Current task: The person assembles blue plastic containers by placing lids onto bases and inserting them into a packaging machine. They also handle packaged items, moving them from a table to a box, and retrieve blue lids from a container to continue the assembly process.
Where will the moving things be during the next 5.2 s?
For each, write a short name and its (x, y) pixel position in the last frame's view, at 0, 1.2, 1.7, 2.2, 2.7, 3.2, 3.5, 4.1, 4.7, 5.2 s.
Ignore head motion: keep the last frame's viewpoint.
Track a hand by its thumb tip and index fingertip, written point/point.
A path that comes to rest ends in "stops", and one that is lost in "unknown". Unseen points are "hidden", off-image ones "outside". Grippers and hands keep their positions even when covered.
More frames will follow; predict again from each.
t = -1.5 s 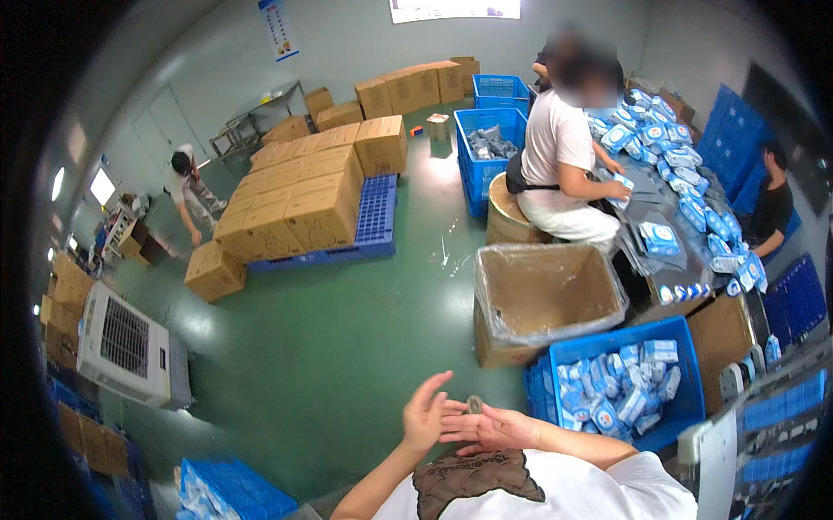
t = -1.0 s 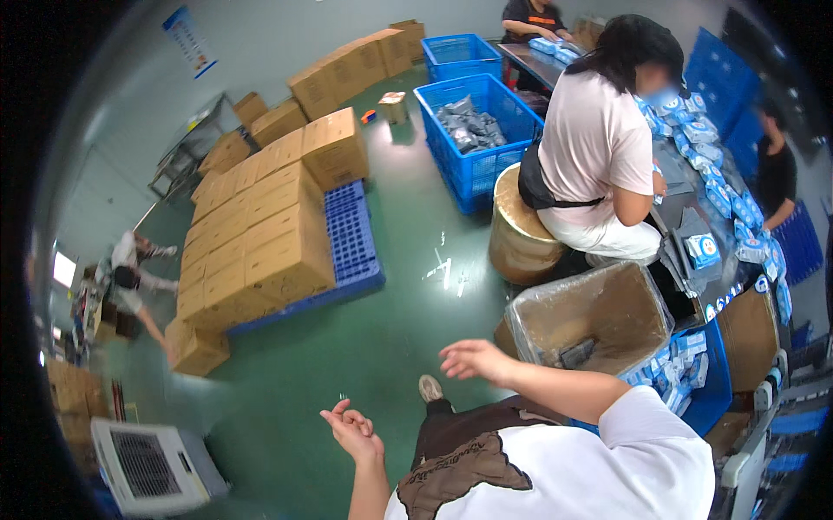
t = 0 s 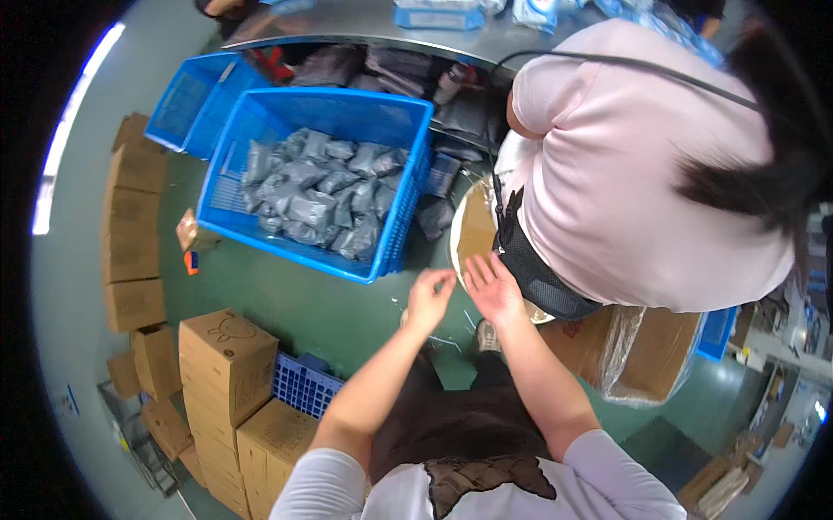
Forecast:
black rectangular electronic device: hidden hidden hidden (536, 292) (541, 295) (549, 297) (567, 298) (567, 298) hidden hidden
left hand: (453, 280)/(452, 272) (493, 249)/(488, 245) (532, 282)/(524, 280) (516, 291)/(515, 270) (520, 293)/(512, 279) (521, 315)/(532, 309) (517, 325)/(542, 317) (516, 326)/(542, 315) (514, 329)/(530, 320) (543, 327)/(541, 319)
right hand: (493, 256)/(488, 251) (533, 319)/(527, 326) (598, 327)/(594, 327) (549, 315)/(543, 290) (552, 316)/(540, 295) (570, 315)/(569, 301) (577, 309)/(581, 279) (580, 299)/(590, 267) (552, 319)/(552, 289) (579, 320)/(593, 307)

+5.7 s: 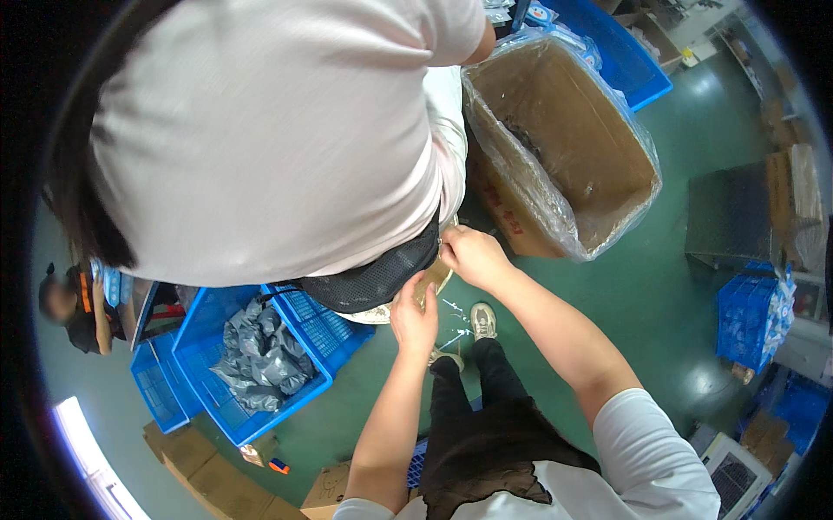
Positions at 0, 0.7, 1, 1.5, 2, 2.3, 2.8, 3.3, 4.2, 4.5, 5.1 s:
left hand: (430, 286)/(419, 272) (365, 324)/(370, 318) (322, 314)/(325, 309) (296, 297)/(294, 303) (423, 271)/(399, 258) (597, 204)/(581, 187) (669, 152)/(660, 145) (665, 107)/(658, 106) unknown
right hand: (447, 247)/(450, 244) (377, 330)/(377, 326) (334, 332)/(330, 313) (563, 369)/(564, 364) (576, 415)/(575, 415) (646, 346)/(643, 345) (709, 291)/(704, 296) (728, 196)/(725, 200) (735, 16)/(733, 13) unknown

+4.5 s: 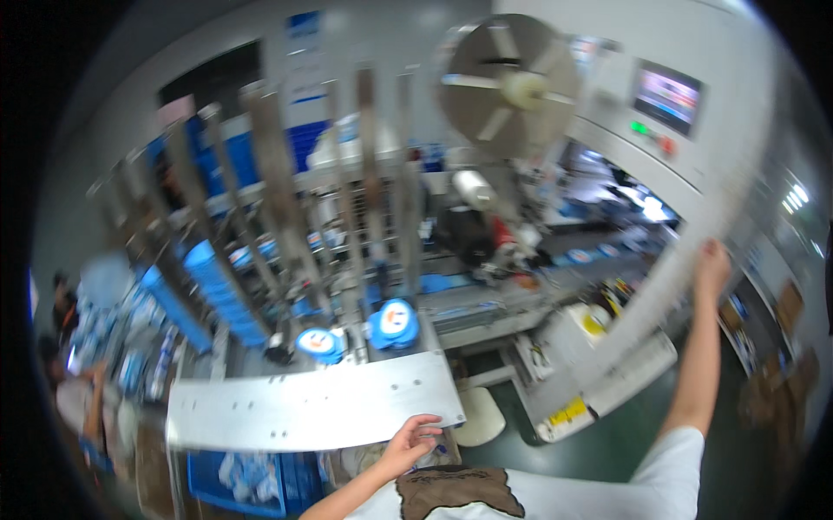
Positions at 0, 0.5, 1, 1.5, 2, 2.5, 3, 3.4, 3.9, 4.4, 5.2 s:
stack of blue oval lids: hidden hidden hidden hidden hidden hidden hidden (246, 470) (255, 405) (221, 377) (168, 139)
stack of blue oval lids: hidden hidden hidden hidden hidden hidden hidden outside outside (220, 437) (216, 423)
left hand: (433, 442)/(436, 419) (430, 446)/(427, 425) (368, 518)/(381, 514) unknown
right hand: (706, 249)/(710, 244) (717, 232)/(728, 239) (392, 345)/(398, 348) outside unknown

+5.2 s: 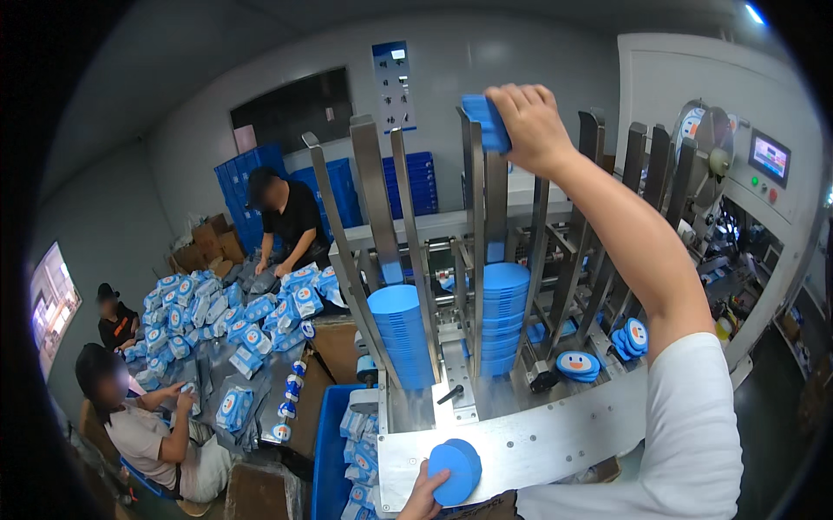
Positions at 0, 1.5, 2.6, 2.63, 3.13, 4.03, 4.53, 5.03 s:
stack of blue oval lids: (487, 123) (492, 258) (492, 258) (492, 258) (492, 258) (492, 258) (492, 258) hidden
stack of blue oval lids: (454, 472) (519, 412) (433, 431) (413, 432) (303, 108) (395, 287) (395, 287) hidden
left hand: (442, 469)/(437, 457) (466, 435)/(480, 441) (417, 472)/(420, 473) (413, 476)/(414, 478) (414, 491)/(408, 481) outside (549, 489)/(537, 487) (565, 518)/outside
right hand: (501, 145)/(491, 98) (492, 474)/(482, 439) (436, 437)/(400, 406) (430, 429)/(388, 410) (335, 112)/(305, 70) (417, 372)/(412, 361) (631, 455)/(613, 449) (651, 509)/(630, 514)

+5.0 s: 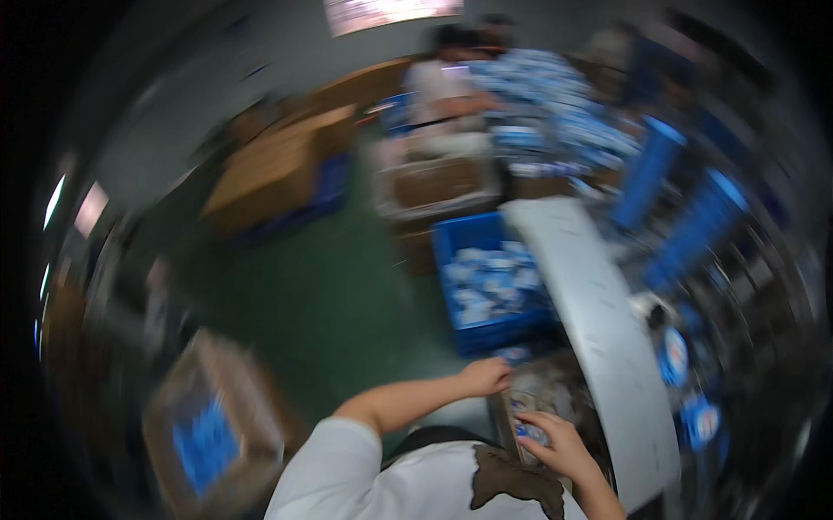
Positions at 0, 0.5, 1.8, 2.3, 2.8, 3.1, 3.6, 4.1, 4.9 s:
stack of blue oval lids: hidden hidden (192, 416) (458, 324) (611, 307) (610, 302) (693, 145) (726, 168) (732, 176)
stack of blue oval lids: hidden hidden (216, 474) (248, 441) (351, 341) (556, 338) (584, 266) (553, 236) (597, 268)
left hand: (511, 387)/(500, 382) (198, 391)/(193, 392) (222, 478)/(226, 475) (189, 436)/(178, 411) (336, 351)/(369, 312) (543, 361)/(578, 305) (572, 281)/(578, 256) (543, 228)/(553, 237) (575, 241)/(575, 249)
right hand: (521, 440)/(521, 417) (345, 436)/(337, 417) (214, 434)/(219, 387) (460, 324)/(506, 311) (599, 324)/(636, 292) (596, 323)/(628, 281) (714, 179)/(710, 143) (710, 196)/(740, 174) (578, 290)/(609, 271)

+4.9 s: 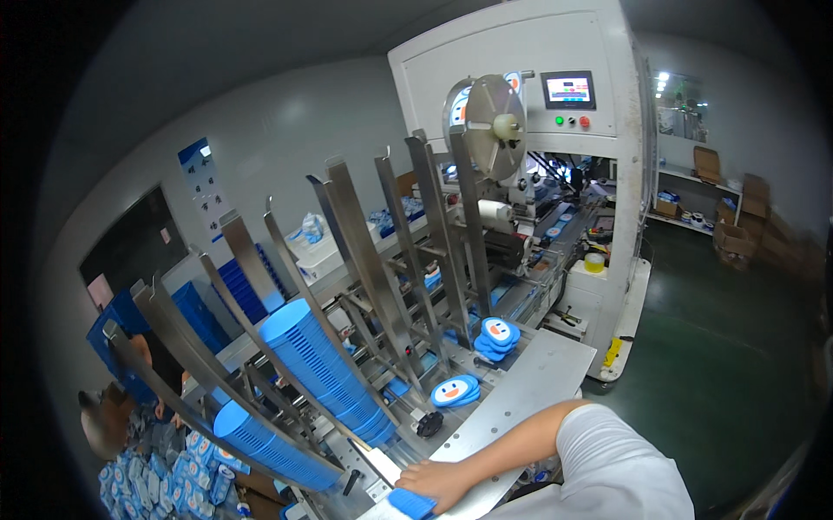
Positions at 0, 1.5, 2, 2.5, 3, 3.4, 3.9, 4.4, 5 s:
stack of blue oval lids: (413, 502) (216, 405) (216, 405) hidden hidden hidden hidden hidden hidden
left hand: outside outside outside (532, 494)/(527, 501) unknown
right hand: (436, 511)/(399, 486) (279, 469)/(242, 433) (333, 493)/(319, 483) (547, 501)/(531, 516) outside unknown

